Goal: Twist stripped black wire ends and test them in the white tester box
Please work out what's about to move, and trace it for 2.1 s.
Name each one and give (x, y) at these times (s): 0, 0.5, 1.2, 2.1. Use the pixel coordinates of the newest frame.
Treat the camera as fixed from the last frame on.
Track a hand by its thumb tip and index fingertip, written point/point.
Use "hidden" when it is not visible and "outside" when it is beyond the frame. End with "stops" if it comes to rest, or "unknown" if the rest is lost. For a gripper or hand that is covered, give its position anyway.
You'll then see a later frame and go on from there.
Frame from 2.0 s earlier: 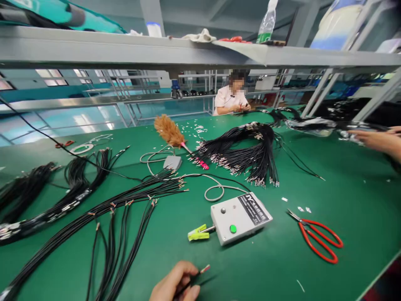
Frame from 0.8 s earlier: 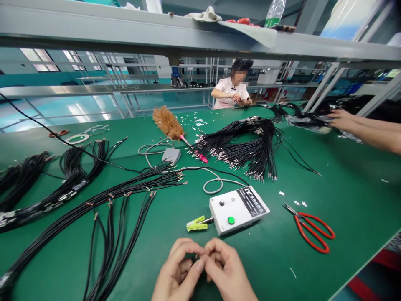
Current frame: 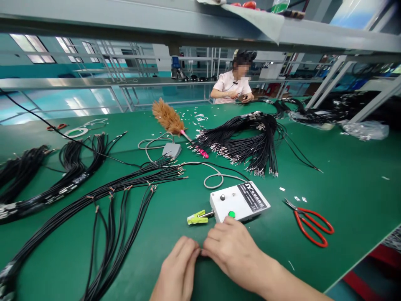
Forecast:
black wire with stripped end: (200, 253) (184, 223) (186, 222) (130, 271)
left hand: (196, 249)/(199, 261) (185, 219)/(182, 228) (188, 218)/(185, 227) (124, 219)/(124, 210)
right hand: (202, 245)/(211, 250) (201, 215)/(203, 218) (236, 219)/(230, 214) (223, 295)/(222, 293)

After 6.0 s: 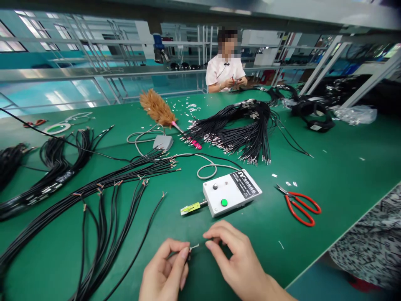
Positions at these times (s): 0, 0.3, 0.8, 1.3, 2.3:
black wire with stripped end: (189, 250) (189, 253) (184, 241) (171, 219) (177, 215)
left hand: (192, 245)/(189, 251) (192, 249)/(192, 255) (189, 236)/(185, 244) (173, 215)/(173, 223) (182, 209)/(178, 216)
right hand: (207, 244)/(202, 244) (191, 253)/(195, 258) (192, 229)/(195, 236) (189, 210)/(192, 205) (191, 209)/(194, 209)

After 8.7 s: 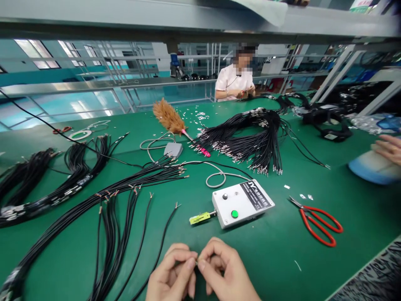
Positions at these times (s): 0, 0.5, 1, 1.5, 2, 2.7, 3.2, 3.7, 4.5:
black wire with stripped end: (195, 263) (199, 263) (194, 263) (193, 262) (189, 259) (194, 288) (191, 271) (193, 275) (196, 269)
right hand: (193, 261)/(202, 268) (206, 265)/(204, 271) (211, 253)/(207, 259) (198, 262)/(197, 259) (197, 258)/(196, 268) (197, 284)/(198, 286) (196, 271)/(198, 271) (194, 274)/(201, 280) (195, 271)/(202, 277)

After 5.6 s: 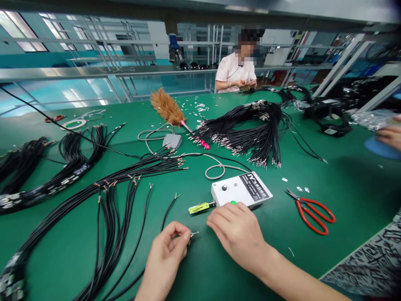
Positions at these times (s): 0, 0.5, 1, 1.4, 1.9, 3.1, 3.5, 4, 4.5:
black wire with stripped end: (190, 236) (184, 221) (187, 212) (188, 211) (188, 210) (193, 242) (188, 234) (187, 216) (187, 212)
left hand: (195, 228)/(189, 239) (189, 213)/(183, 223) (192, 207)/(186, 215) (193, 206)/(187, 213) (190, 208)/(187, 214) (196, 239)/(192, 247) (192, 229)/(187, 238) (187, 212)/(185, 218) (188, 209)/(187, 215)
right hand: (209, 219)/(210, 225) (204, 208)/(201, 205) (204, 203)/(206, 210) (204, 204)/(206, 209) (206, 209)/(205, 198) (198, 242)/(196, 244) (213, 219)/(210, 223) (201, 203)/(205, 209) (203, 210)/(204, 205)

